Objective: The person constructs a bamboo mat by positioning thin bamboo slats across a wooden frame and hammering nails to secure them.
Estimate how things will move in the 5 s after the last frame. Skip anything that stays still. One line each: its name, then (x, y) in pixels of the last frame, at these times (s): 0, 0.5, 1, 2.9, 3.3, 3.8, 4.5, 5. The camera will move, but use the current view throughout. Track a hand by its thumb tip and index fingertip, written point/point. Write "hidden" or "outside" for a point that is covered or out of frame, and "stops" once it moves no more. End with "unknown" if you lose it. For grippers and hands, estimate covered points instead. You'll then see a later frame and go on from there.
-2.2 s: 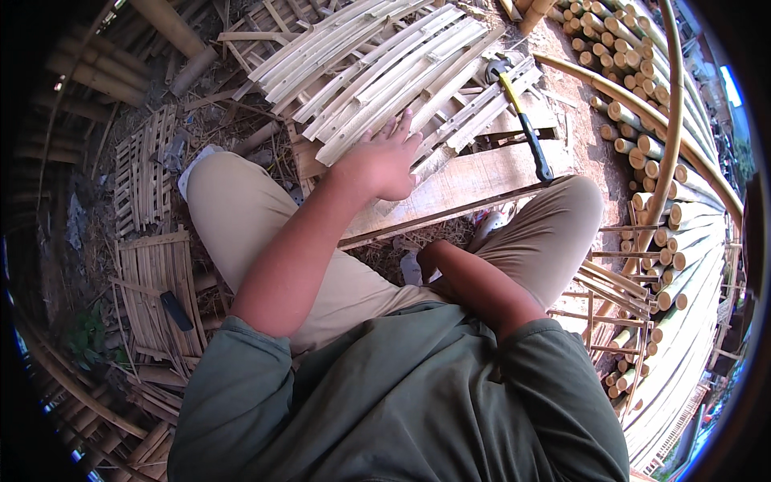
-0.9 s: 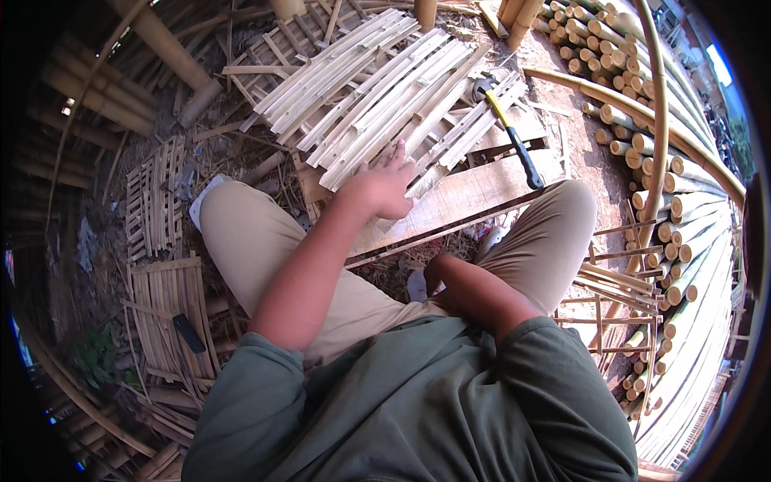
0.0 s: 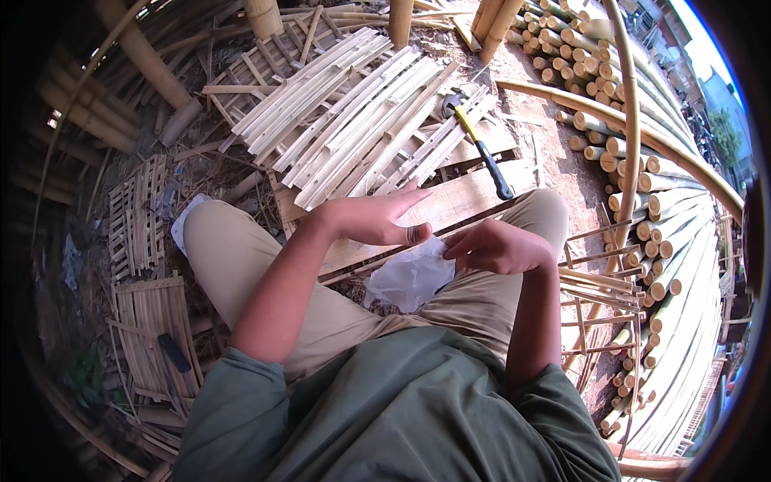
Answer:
translucent plastic bag: (410, 276) (423, 196) (413, 182) (434, 268) (409, 291) (402, 291) stops
left hand: (424, 239)/(417, 187) (405, 169)/(424, 169) (386, 151)/(411, 158) (408, 184)/(417, 163) (402, 182)/(414, 169) (403, 180)/(412, 173) (417, 230)/(414, 219) (413, 217)/(412, 202)
right hand: (464, 266)/(452, 265) (484, 168)/(470, 153) (456, 185)/(441, 176) (448, 246)/(448, 239) (422, 279)/(424, 280) (423, 281)/(422, 281) (422, 226)/(424, 227) (414, 205)/(418, 213)

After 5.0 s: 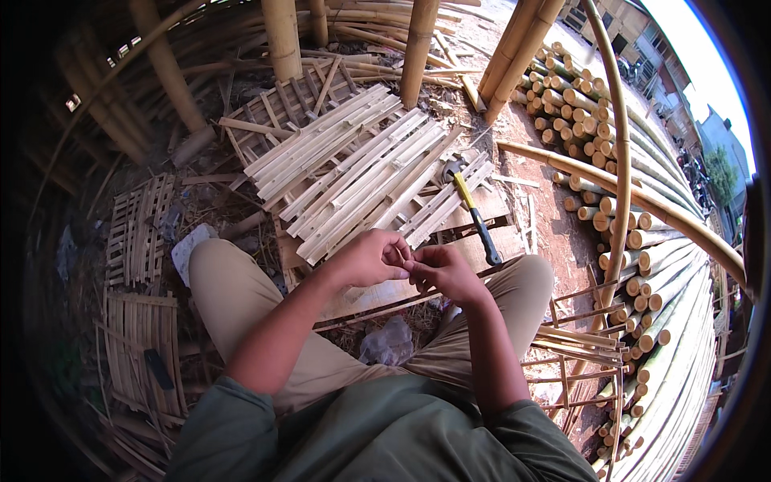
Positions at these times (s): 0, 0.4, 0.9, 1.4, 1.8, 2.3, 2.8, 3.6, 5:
yellow and black claw hammer: (472, 207) (469, 202) (464, 205) (467, 201) (455, 204) (449, 207) (455, 199) (454, 184) (450, 197)
left hand: (404, 277)/(404, 263) (383, 242)/(381, 237) (349, 216)/(344, 214) (337, 226)/(333, 220) (320, 209)/(315, 205) (318, 204)/(313, 203) (318, 188)/(321, 191) (319, 183)/(324, 185) (323, 186)/(328, 189)
right hand: (406, 266)/(408, 273) (454, 205)/(479, 198) (456, 222)/(475, 214) (454, 210)/(466, 222) (434, 218)/(452, 225) (426, 225)/(441, 227) (430, 215)/(445, 216) (432, 200)/(446, 199) (427, 215)/(435, 214)

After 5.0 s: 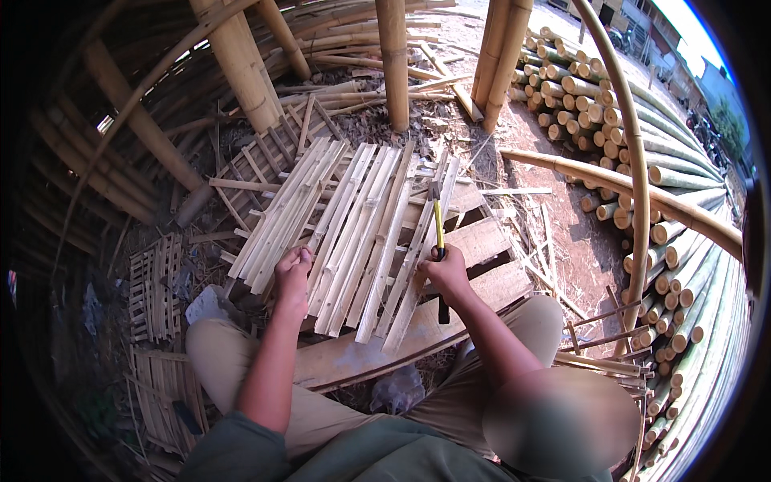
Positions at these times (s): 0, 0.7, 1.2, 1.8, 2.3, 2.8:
yellow and black claw hammer: (440, 242) (444, 210) (450, 251) (453, 262) (438, 219) (437, 219)
bamboo slat mat panel: (343, 231) (333, 221) (332, 224) (332, 225) (316, 204) (315, 207)
left hand: (306, 250)/(312, 251) (310, 253)/(316, 254) (315, 251)/(319, 250) (313, 246)/(320, 246) (307, 235)/(314, 232) (309, 239)/(311, 235)
right hand: (420, 263)/(429, 261) (422, 228)/(437, 225) (428, 271)/(448, 266) (424, 283)/(444, 279) (417, 236)/(431, 235) (412, 231)/(428, 233)

